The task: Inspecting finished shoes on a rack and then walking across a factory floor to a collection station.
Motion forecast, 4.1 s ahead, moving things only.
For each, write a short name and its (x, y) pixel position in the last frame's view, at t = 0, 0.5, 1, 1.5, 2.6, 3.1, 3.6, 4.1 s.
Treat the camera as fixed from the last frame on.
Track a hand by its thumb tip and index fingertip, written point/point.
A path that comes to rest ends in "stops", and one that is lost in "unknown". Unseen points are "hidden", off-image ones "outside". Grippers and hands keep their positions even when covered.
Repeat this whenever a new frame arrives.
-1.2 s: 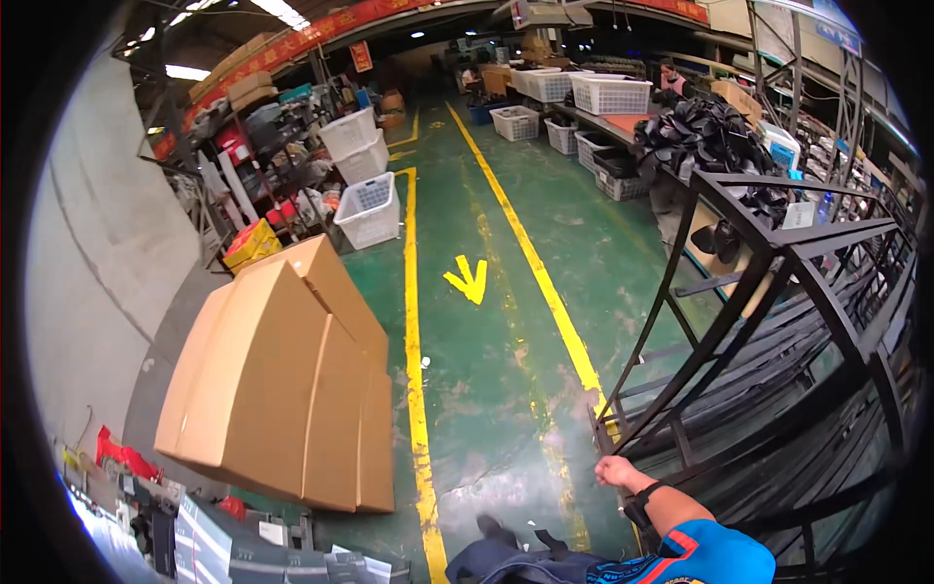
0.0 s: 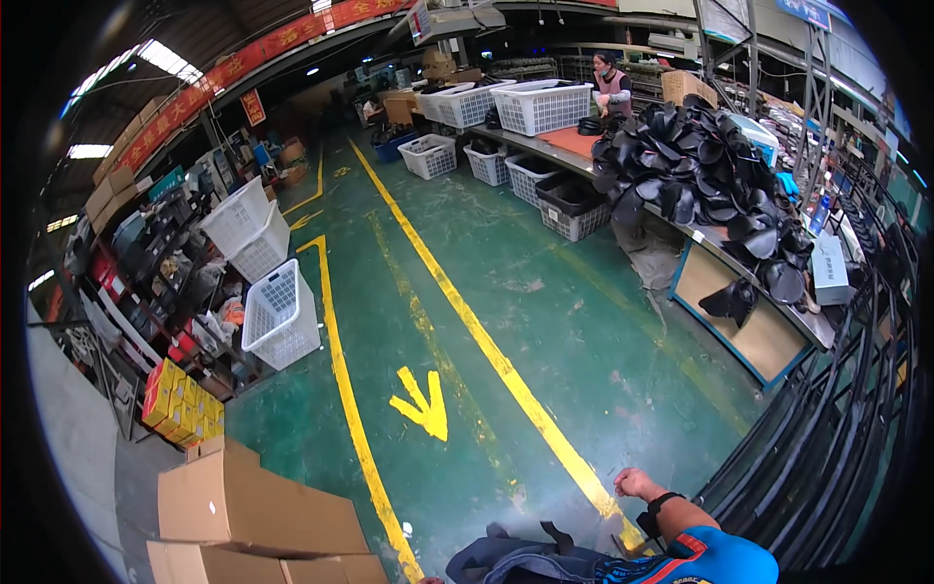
left hand: (440, 583)/(443, 583) (426, 440)/(427, 441) (439, 357)/(440, 362) (436, 311)/(438, 317) (406, 232)/(406, 238) (384, 195)/(384, 198) (399, 87)/(405, 85) (415, 85)/(418, 86)
right hand: (619, 485)/(613, 487) (603, 491)/(603, 489) (571, 369)/(568, 374) (556, 288)/(557, 291) (491, 198)/(493, 201) (462, 198)/(462, 201) (463, 185)/(462, 187) (478, 168)/(477, 170)

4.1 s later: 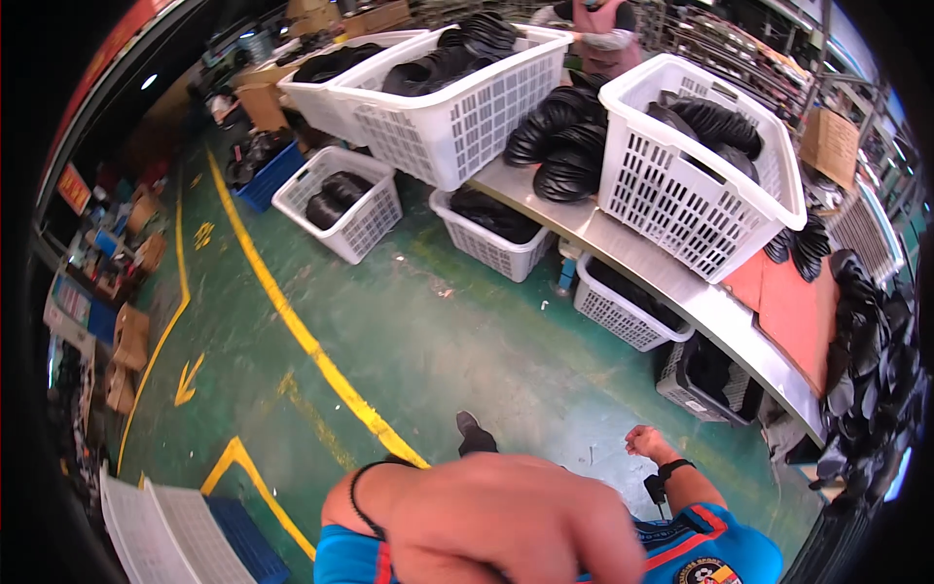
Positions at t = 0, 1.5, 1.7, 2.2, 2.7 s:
left hand: outside (567, 231)/(580, 230) (567, 214)/(578, 220) (557, 144)/(571, 126) (460, 98)/(451, 86)
right hand: (629, 437)/(626, 439) (555, 184)/(553, 182) (570, 188)/(571, 185) (633, 165)/(631, 177) (739, 146)/(742, 153)

